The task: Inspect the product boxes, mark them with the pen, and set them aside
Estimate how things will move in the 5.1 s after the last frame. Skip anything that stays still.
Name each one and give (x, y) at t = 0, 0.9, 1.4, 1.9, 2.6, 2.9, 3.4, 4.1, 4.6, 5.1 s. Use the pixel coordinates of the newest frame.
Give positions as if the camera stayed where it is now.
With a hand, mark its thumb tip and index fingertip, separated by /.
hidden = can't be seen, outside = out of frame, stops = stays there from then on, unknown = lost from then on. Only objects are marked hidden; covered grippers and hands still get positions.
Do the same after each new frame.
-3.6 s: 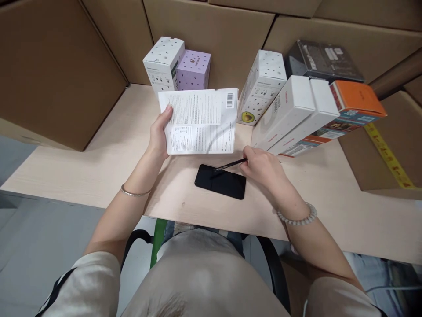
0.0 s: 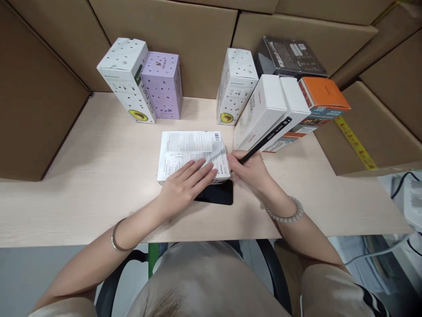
white Super Meal box with brown label: (193, 156) (182, 156) (184, 153) (178, 147) (160, 138) (160, 137) (161, 139) (163, 138) (154, 135) (105, 138)
black pen: (262, 143) (228, 154) (225, 157) stops
black smartphone: (214, 193) (214, 193) (214, 193) (214, 193) (201, 193) (198, 193) (233, 163) (225, 171) (205, 180) (200, 181)
left hand: (208, 181)/(216, 171) (175, 161)/(180, 164) unknown
right hand: (225, 156)/(237, 173) (222, 162)/(237, 173) (214, 161)/(213, 151) (222, 150)/(211, 148) (214, 205)/(207, 184) (212, 205)/(201, 181) (223, 179)/(244, 150) (215, 186)/(237, 157) (209, 194)/(210, 166) (207, 192)/(204, 169)

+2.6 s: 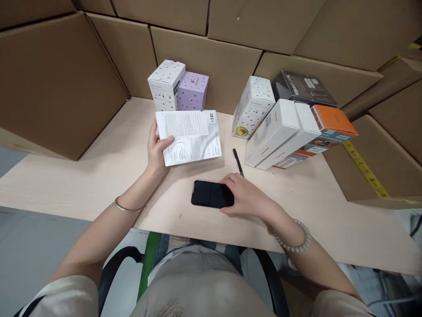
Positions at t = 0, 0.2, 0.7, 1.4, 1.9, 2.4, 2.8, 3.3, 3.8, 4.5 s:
white Super Meal box with brown label: (189, 137) (190, 136) (191, 138) (192, 138) (185, 134) (151, 130) (161, 124) (154, 119) stops
white avocado Super Meal box: (253, 106) (253, 106) (253, 106) (253, 106) (253, 106) (253, 106) (253, 106) (253, 106) (247, 103) (215, 131)
black smartphone: (213, 194) (211, 192) (249, 167) (242, 171) (220, 180) (214, 181) (213, 182) (213, 182) (214, 183) (221, 179)
left hand: (175, 138)/(164, 117) (175, 139)/(161, 115) (176, 138)/(164, 117) (176, 138)/(163, 116) (169, 127)/(159, 109) (158, 118)/(147, 92) (171, 109)/(157, 92) (249, 119)/(271, 93) (258, 113)/(252, 90) (196, 121)/(183, 93)
right hand: (222, 208)/(218, 188) (221, 207)/(213, 183) (236, 183)/(259, 158) (228, 188)/(253, 162) (220, 196)/(225, 169) (218, 195)/(218, 173) (218, 194)/(218, 175) (215, 196)/(217, 178) (213, 197)/(218, 176) (214, 188)/(222, 167)

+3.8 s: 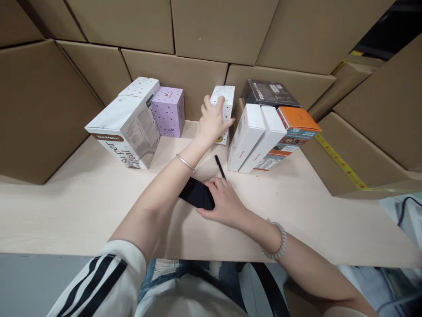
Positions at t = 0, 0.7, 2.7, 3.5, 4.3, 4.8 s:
white avocado Super Meal box: (223, 112) (185, 140) (197, 169) (198, 161) (184, 173) (184, 174)
black smartphone: (196, 194) (202, 191) (207, 211) stops
left hand: (234, 120)/(225, 100) (160, 132)/(146, 106) (174, 180)/(169, 141) (165, 164)/(162, 136) (146, 169)/(157, 135) (155, 197)/(150, 141)
right hand: (197, 210)/(201, 186) (198, 199)/(205, 176) (216, 183)/(228, 153) (229, 217)/(227, 160) (203, 210)/(218, 164) (233, 173)/(235, 177)

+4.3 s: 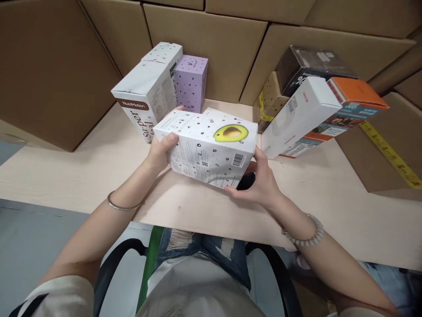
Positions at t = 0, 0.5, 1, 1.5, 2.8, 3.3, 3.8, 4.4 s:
white avocado Super Meal box: (208, 148) (210, 148) (207, 147) (213, 148) (208, 141) (199, 131) (200, 130) (196, 127)
black pen: hidden hidden (262, 171) (321, 161) (276, 115) (256, 164) stops
black smartphone: (246, 181) (246, 181) (246, 181) (246, 181) (246, 181) (246, 181) (237, 170) (241, 172)
left hand: (171, 139)/(181, 105) (179, 169)/(176, 108) (178, 173)/(177, 106) (185, 180)/(179, 110) (195, 183)/(170, 111) (181, 163)/(161, 101) (193, 161)/(161, 99) (195, 154)/(157, 100)
right hand: (223, 189)/(246, 140) (259, 154)/(258, 160) (270, 172)/(272, 172) (271, 153)/(272, 164) (256, 137)/(271, 166) (259, 170)/(269, 180) (238, 169)/(254, 170) (238, 186)/(249, 172)

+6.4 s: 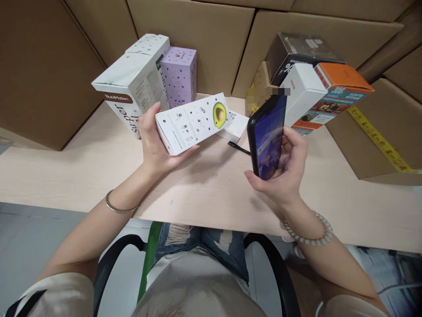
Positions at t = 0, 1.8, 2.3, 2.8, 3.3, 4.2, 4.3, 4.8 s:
white avocado Super Meal box: (193, 123) (92, 151) (102, 150) (84, 132) stops
white power bank box: (235, 124) (235, 124) (235, 124) (221, 121) (229, 124) (238, 129) (241, 129) (233, 127)
black smartphone: (268, 137) (214, 171) (215, 171) (227, 168) (240, 173) (246, 178) stops
left hand: (195, 152)/(159, 101) (123, 117)/(91, 114) (144, 104)/(110, 89) (209, 129)/(222, 117) (218, 139)/(235, 108) (229, 154)/(227, 110) (220, 139)/(204, 94) (191, 109)/(195, 105)
right hand: (241, 169)/(276, 125) (219, 183)/(218, 158) (219, 183)/(218, 160) (229, 181)/(233, 160) (242, 184)/(243, 165) (257, 139)/(249, 139) (259, 135)/(250, 135) (260, 136)/(248, 132)

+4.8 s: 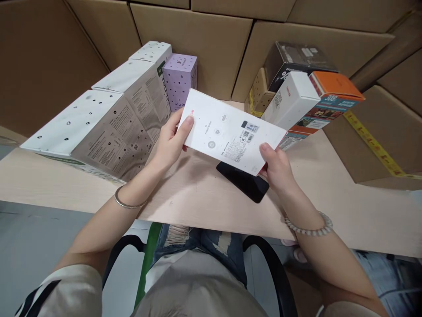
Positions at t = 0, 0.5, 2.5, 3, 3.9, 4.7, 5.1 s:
white power bank box: (231, 132) (225, 132) (186, 135) (154, 134) (202, 150) (218, 160) (219, 161)
black pen: (245, 157) (245, 157) (245, 157) (245, 155) (285, 162) (264, 199) (268, 206)
left hand: (191, 114)/(194, 110) (192, 114)/(193, 106) (183, 115)/(192, 123) (156, 119)/(181, 121) (193, 115)/(201, 124) (212, 132)/(201, 141) (215, 136)/(202, 143)
right hand: (256, 140)/(246, 136) (252, 143)/(245, 146) (230, 169)/(228, 147) (252, 160)/(249, 159) (261, 142)/(255, 152) (222, 173)/(223, 178) (225, 172)/(225, 182)

